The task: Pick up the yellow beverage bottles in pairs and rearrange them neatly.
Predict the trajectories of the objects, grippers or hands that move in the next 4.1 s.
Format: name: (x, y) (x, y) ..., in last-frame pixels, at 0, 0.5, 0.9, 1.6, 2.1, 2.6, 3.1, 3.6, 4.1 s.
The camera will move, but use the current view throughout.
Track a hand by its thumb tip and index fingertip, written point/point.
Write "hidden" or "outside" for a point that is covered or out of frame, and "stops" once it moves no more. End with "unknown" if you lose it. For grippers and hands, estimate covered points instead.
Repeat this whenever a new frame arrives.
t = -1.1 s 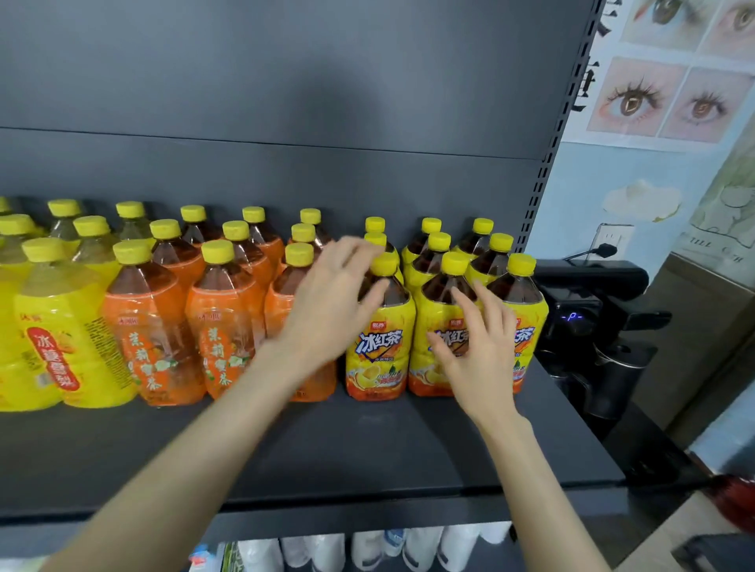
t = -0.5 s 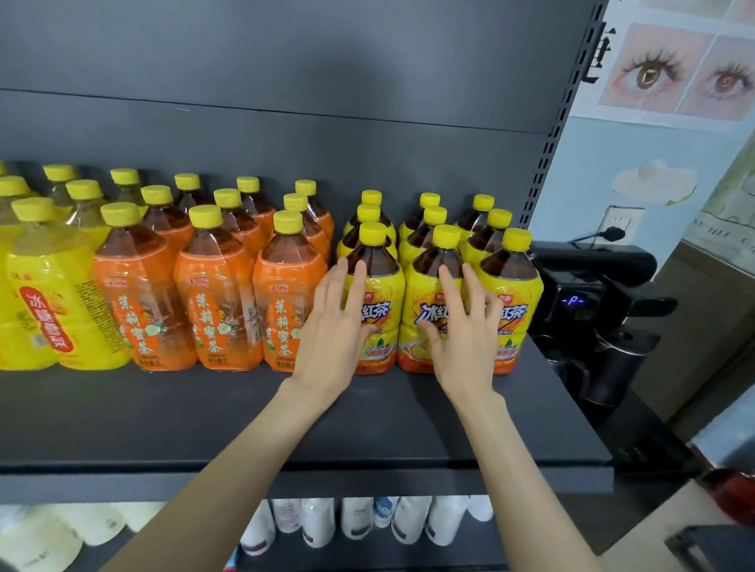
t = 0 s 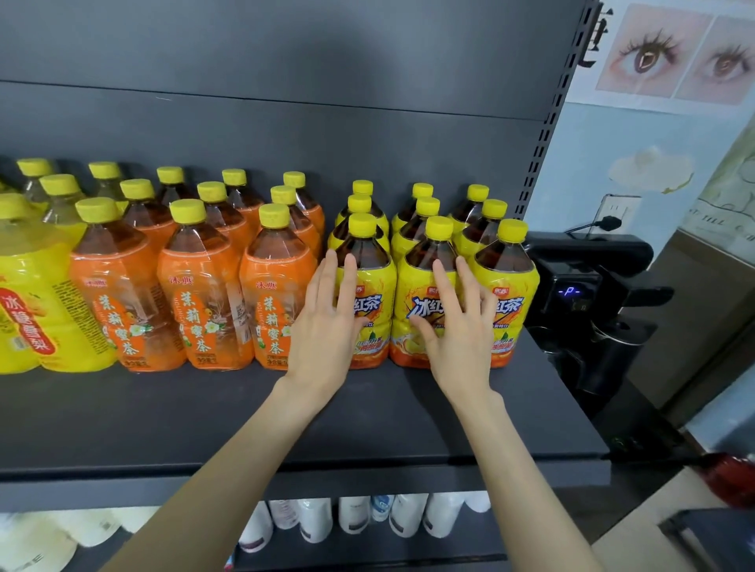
orange jasmine honey tea bottle: (125, 292) (125, 292) (125, 292) (107, 289) (124, 290) (115, 292) (130, 291) stops
orange jasmine honey tea bottle: (280, 294) (280, 294) (280, 294) (284, 293) (295, 293) (286, 292) stops
left hand: (362, 327)/(346, 264) (364, 346)/(356, 291) (367, 342)/(358, 288) (178, 332)/(148, 299) (201, 343)/(183, 279) (156, 331)/(122, 286) (141, 340)/(96, 287) (76, 341)/(72, 322) outside
right hand: (414, 314)/(442, 262) (437, 331)/(488, 282) (444, 333)/(487, 285) (261, 326)/(285, 301) (264, 323)/(307, 279) (235, 331)/(261, 295) (197, 336)/(229, 285) (175, 337)/(196, 317) (24, 331)/(79, 301)

